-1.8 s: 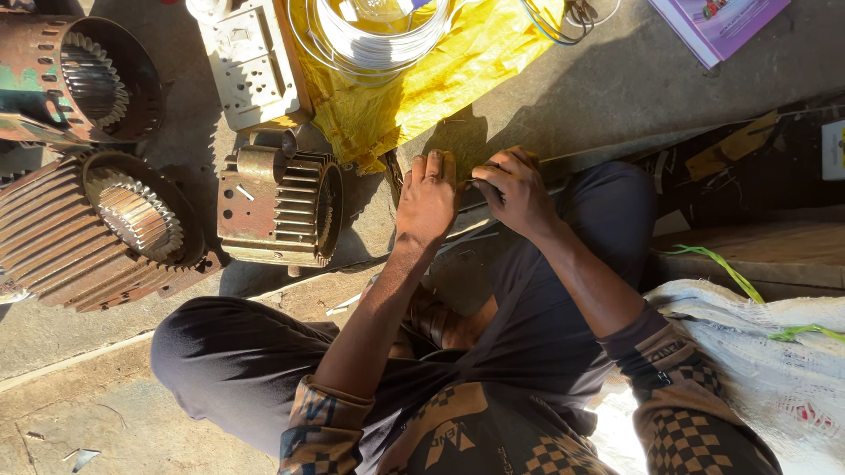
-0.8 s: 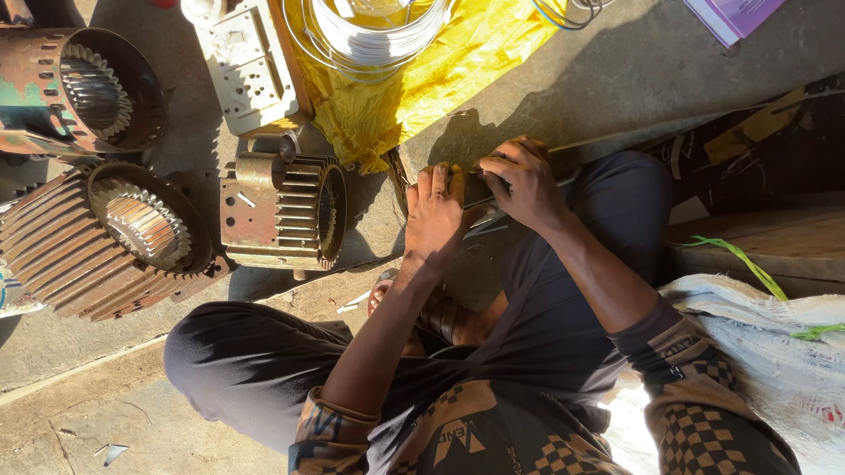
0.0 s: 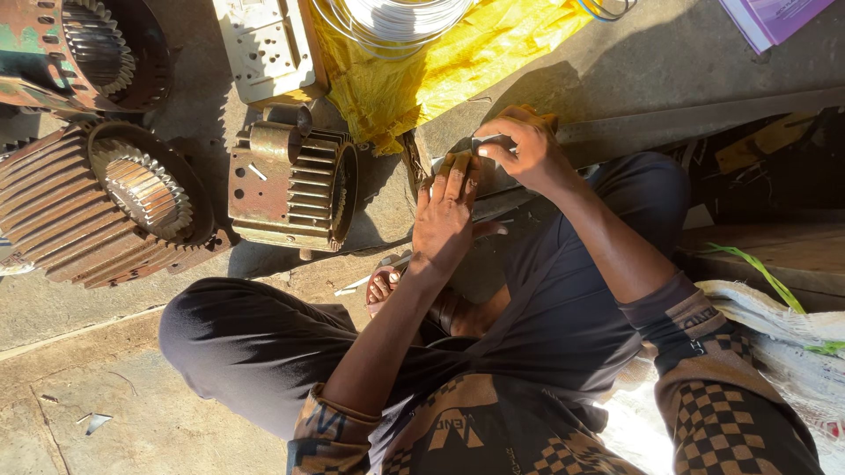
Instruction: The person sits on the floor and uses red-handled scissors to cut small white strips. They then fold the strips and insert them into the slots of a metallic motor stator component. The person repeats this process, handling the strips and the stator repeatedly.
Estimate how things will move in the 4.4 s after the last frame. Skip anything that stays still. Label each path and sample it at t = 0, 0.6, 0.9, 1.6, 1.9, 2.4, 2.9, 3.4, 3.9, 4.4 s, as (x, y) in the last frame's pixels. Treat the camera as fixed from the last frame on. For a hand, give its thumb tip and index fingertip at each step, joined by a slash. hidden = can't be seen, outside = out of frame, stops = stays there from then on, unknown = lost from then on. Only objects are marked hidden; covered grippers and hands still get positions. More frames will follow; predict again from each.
long steel ruler: (667, 121) (660, 111) (669, 119) (676, 126) (656, 128) (663, 129) (660, 132) (669, 122) (666, 130) (637, 151)
small white insulation strip: (456, 156) (451, 157) (471, 146) (467, 155) (471, 155) (466, 154) (468, 161) (476, 152) (465, 180) (419, 258)
left hand: (506, 232)/(474, 157) (502, 231)/(472, 163) (494, 194)/(466, 164) (460, 126)/(454, 118) (458, 121)/(456, 117) (456, 129)/(450, 124) (456, 118)/(448, 112) (461, 104)/(462, 114) (466, 176)/(462, 167) (415, 264)/(415, 250)
right hand: (483, 149)/(482, 135) (481, 146)/(495, 132) (491, 135)/(486, 119) (484, 152)/(478, 149) (490, 158)/(473, 150) (492, 164)/(474, 155) (489, 167)/(470, 156) (487, 172)/(475, 159) (480, 199)/(483, 182) (426, 272)/(428, 255)

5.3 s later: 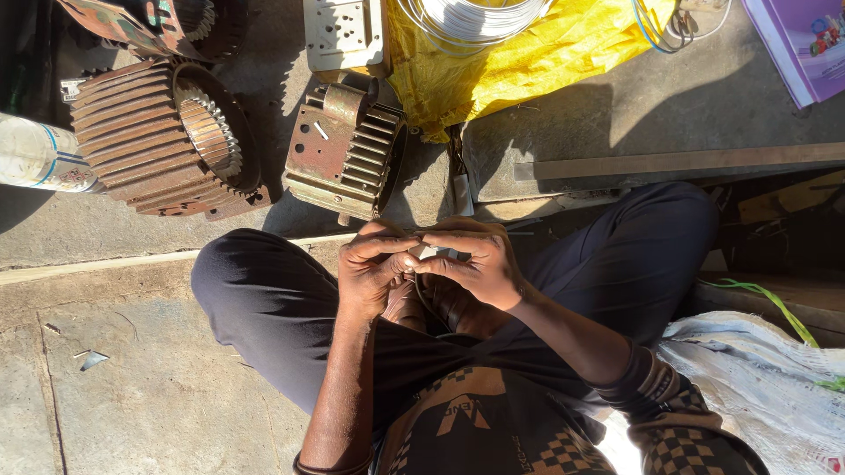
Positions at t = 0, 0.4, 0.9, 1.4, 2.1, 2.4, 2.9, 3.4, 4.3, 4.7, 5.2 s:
small white insulation strip: (426, 251) (412, 244) (415, 196) (410, 163) hidden hidden hidden hidden hidden hidden (419, 147)
left hand: (415, 259)/(414, 241) (416, 248)/(414, 232) (395, 228)/(390, 217) (359, 211)/(294, 197) (356, 214)/(295, 200) (358, 216)/(298, 201) (359, 215)/(297, 197) (268, 112)/(291, 120) (326, 157)/(335, 162) (323, 154)/(331, 158) (322, 130)/(330, 128)
right hand: (422, 268)/(423, 235) (429, 250)/(429, 228) (423, 208)/(419, 192) (427, 165)/(421, 164) (403, 190)/(391, 178) (420, 180)/(423, 181) (424, 172)/(418, 175) (417, 187)/(412, 177) (430, 171)/(410, 152) (428, 179)/(417, 163) (429, 164)/(425, 158)

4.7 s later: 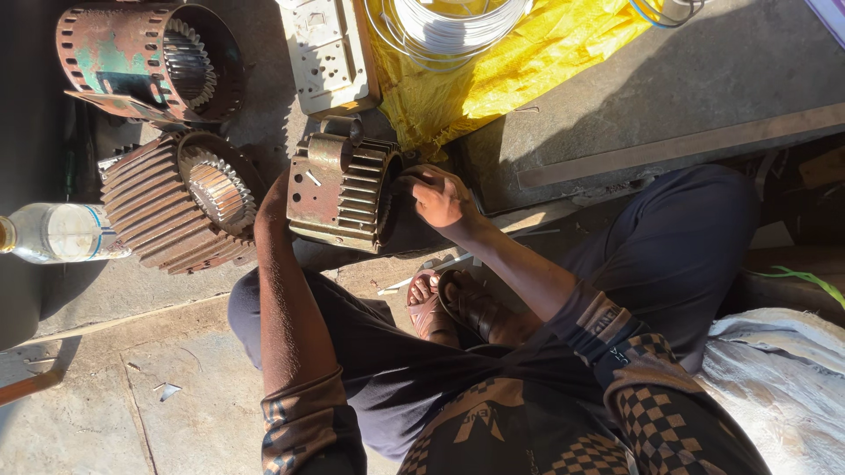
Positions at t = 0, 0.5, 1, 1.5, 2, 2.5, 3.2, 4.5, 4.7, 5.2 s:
small white insulation strip: hidden (402, 169) (468, 220) (463, 235) (466, 272) (460, 275) (471, 288) (476, 316) (478, 325) (460, 323)
left hand: (316, 184)/(326, 186) (309, 164)/(317, 160) (324, 272)/(310, 268) (451, 262)/(438, 235) (454, 273)/(458, 258) (458, 278)/(461, 265) (455, 289)/(459, 269) (467, 334)/(463, 314) (466, 344)/(462, 324) (449, 322)/(445, 310)
right hand: (420, 196)/(406, 182) (415, 185)/(409, 180) (472, 239)/(473, 230) (486, 219)/(482, 210) (472, 267)/(470, 256) (466, 275)/(464, 267) (477, 275)/(476, 268) (479, 319)/(480, 304) (480, 320)/(486, 306) (462, 317)/(462, 296)

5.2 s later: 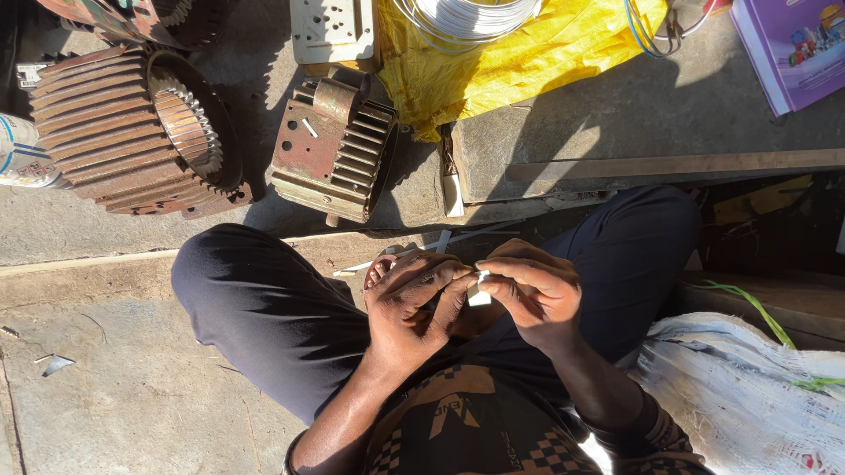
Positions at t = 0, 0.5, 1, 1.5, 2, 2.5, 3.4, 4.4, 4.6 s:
small white insulation strip: (479, 289) (495, 288) (495, 289) (486, 285) (479, 281) (472, 275) (458, 260) (466, 273) (468, 272)
left hand: (471, 286)/(468, 274) (480, 296)/(481, 285) (481, 296)/(487, 287) (477, 297)/(474, 282) (473, 277)/(474, 270) (472, 295)/(462, 282) (446, 267)/(445, 260) (454, 285)/(458, 267) (456, 279)/(459, 264)
right hand: (479, 285)/(481, 264) (490, 294)/(493, 278) (492, 290)/(497, 278) (490, 291)/(493, 274) (490, 277)/(489, 258) (480, 289)/(486, 277) (471, 274)/(465, 255) (472, 268)/(476, 260) (472, 269)/(478, 259)

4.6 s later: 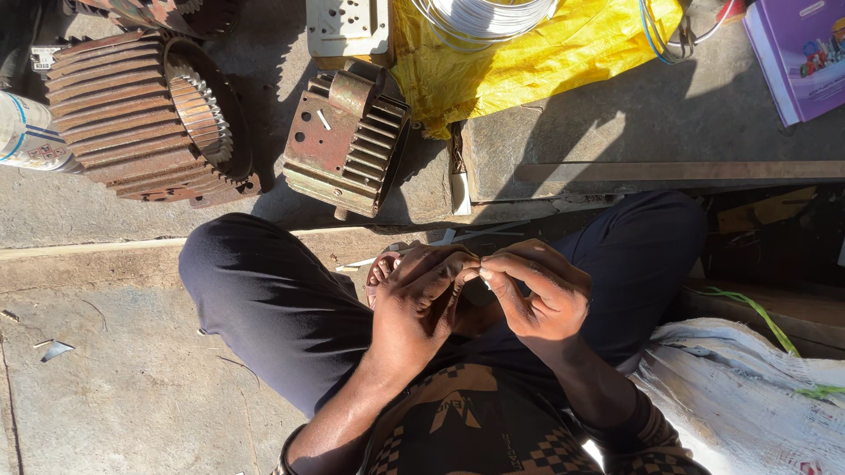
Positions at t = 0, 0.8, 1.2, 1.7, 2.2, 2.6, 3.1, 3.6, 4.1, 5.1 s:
long steel ruler: (687, 172) (687, 172) (687, 172) (687, 172) (687, 172) (687, 172) (687, 172) (687, 172) (687, 172) (729, 139)
small white insulation strip: (481, 270) (487, 266) (483, 265) (489, 271) (484, 274) (502, 285) (494, 286) (509, 285) (516, 184) (503, 156)
left hand: (468, 277)/(472, 262) (474, 282)/(482, 255) (474, 277)/(478, 261) (481, 286)/(481, 270) (477, 280)/(479, 272) (496, 305)/(496, 283) (485, 294)/(489, 283) (501, 298)/(503, 283) (486, 212)/(496, 187) (511, 242)/(507, 172)
right hand: (485, 267)/(491, 258) (492, 271)/(503, 255) (488, 270)/(494, 256) (496, 267)/(499, 260) (493, 280)/(495, 267) (507, 278)/(514, 272) (496, 294)/(503, 276) (506, 290)/(514, 279) (510, 207)/(528, 171) (526, 156)/(531, 143)

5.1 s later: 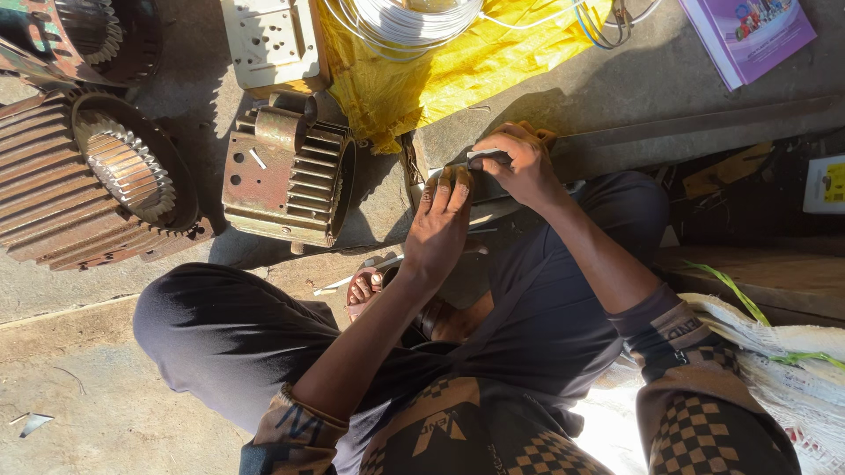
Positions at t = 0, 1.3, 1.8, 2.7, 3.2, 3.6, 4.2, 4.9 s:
long steel ruler: (660, 129) (649, 149) (616, 137) (654, 144) (672, 134) (670, 124) (664, 129) (646, 150)
small white insulation strip: (456, 164) (464, 169) (463, 169) (439, 163) (449, 175) (441, 171) (446, 178) (469, 174)
left hand: (479, 248)/(462, 179) (443, 140)/(444, 138) (448, 141)/(445, 132) (427, 149)/(412, 145) (443, 189)/(454, 173) (460, 206)/(463, 189) (495, 226)/(467, 189) (474, 195)/(465, 196)
right hand: (477, 161)/(480, 148) (478, 173)/(477, 165) (486, 181)/(466, 165) (486, 184)/(478, 173) (484, 180)/(482, 170) (491, 177)/(488, 162) (484, 168)/(483, 156) (494, 165)/(489, 148)

